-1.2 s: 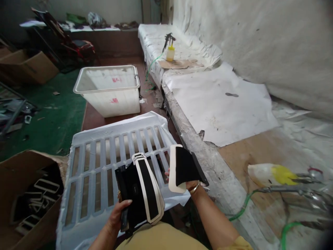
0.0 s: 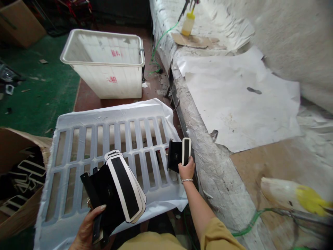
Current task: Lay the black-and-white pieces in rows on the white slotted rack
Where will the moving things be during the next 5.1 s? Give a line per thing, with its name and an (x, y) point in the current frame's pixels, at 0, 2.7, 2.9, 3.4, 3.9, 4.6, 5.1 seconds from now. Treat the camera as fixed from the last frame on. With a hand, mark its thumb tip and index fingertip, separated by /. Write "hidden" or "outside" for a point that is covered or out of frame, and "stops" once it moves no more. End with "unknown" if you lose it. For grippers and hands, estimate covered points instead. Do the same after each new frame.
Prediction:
stack of black-and-white pieces: (113, 196) (119, 192) (119, 192) (119, 193) (120, 192) (122, 190) (127, 191)
black piece with white-rimmed panel: (181, 154) (172, 163) (170, 163) (170, 163) (171, 160) (171, 165) (173, 165)
left hand: (109, 208)/(113, 203) (116, 203)/(118, 199) (117, 203)/(119, 199) (117, 203)/(118, 198) (117, 205)/(118, 199) (119, 201)/(121, 195) (123, 201)/(123, 193)
right hand: (182, 164)/(191, 157) (177, 162)/(176, 164) (176, 161)/(176, 164) (176, 161)/(177, 161) (167, 162)/(172, 156) (175, 170)/(174, 162) (168, 154)/(167, 146)

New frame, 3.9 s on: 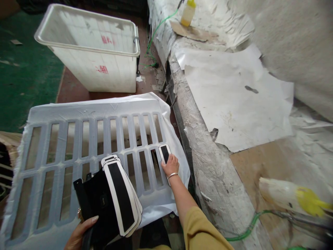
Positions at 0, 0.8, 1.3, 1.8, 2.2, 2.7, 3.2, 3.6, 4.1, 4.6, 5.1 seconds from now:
stack of black-and-white pieces: (108, 201) (110, 199) (117, 201) (109, 207) (116, 204) (122, 197) (109, 202) (102, 212) (91, 216) (79, 217) (75, 211)
black piece with white-rimmed panel: (166, 160) (167, 165) (169, 166) (170, 166) (170, 166) (170, 165) (166, 163) stops
black piece with white-rimmed panel: hidden hidden hidden hidden hidden hidden hidden hidden (112, 212) (108, 221) (144, 202)
left hand: (103, 220)/(105, 210) (105, 214)/(109, 204) (111, 215)/(112, 203) (105, 222)/(105, 209) (113, 218)/(113, 209) (112, 214)/(114, 200) (97, 222)/(104, 201) (90, 230)/(101, 207) (68, 235)/(85, 212) (66, 224)/(81, 218) (55, 225)/(60, 214)
right hand: (164, 163)/(169, 155) (172, 171)/(170, 163) (164, 154)/(163, 145) (166, 147)/(168, 148) (164, 147)/(165, 148) (157, 146)/(158, 142) (119, 193)/(123, 165) (123, 202)/(111, 182) (119, 216)/(112, 185) (120, 226)/(117, 190) (150, 203)/(148, 179)

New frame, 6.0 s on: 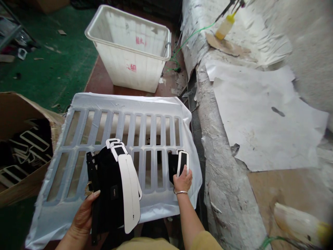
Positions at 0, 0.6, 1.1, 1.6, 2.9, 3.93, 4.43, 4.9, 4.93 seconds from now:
stack of black-and-white pieces: (114, 190) (112, 189) (114, 189) (117, 191) (114, 186) (118, 189) (114, 189) (94, 178) (92, 178)
black piece with white-rimmed panel: (178, 165) (178, 165) (172, 166) (172, 166) (171, 168) (169, 167) stops
black piece with plain white panel: (125, 192) (123, 192) (124, 192) (127, 194) (125, 189) (129, 194) (127, 204) (155, 192) (159, 187)
left hand: (103, 194)/(107, 188) (101, 193)/(107, 188) (102, 193)/(109, 186) (105, 194)/(110, 185) (103, 192)/(107, 185) (107, 193)/(111, 185) (95, 194)/(107, 190) (87, 189)/(88, 184) (84, 189)/(84, 183)
right hand: (177, 175)/(185, 166) (175, 174)/(183, 164) (169, 171)/(173, 163) (167, 170)/(172, 163) (176, 177)/(175, 169) (122, 194)/(135, 168) (138, 199)/(139, 173) (162, 189)/(164, 169) (165, 185)/(169, 167)

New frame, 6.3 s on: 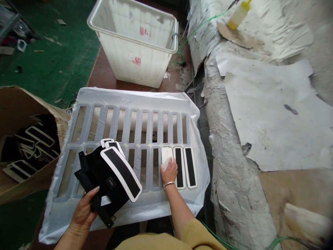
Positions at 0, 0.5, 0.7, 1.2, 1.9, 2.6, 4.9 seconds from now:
stack of black-and-white pieces: (108, 179) (108, 179) (108, 179) (111, 178) (109, 174) (120, 176) (54, 194)
left hand: (100, 188)/(101, 180) (99, 187)/(100, 179) (99, 187)/(100, 179) (103, 186)/(103, 179) (102, 182)/(102, 175) (114, 183)/(116, 175) (48, 214)/(61, 193)
right hand: (163, 165)/(171, 158) (164, 164)/(172, 159) (165, 164)/(173, 159) (164, 163)/(172, 158) (164, 162)/(171, 158) (132, 184)/(141, 159) unknown

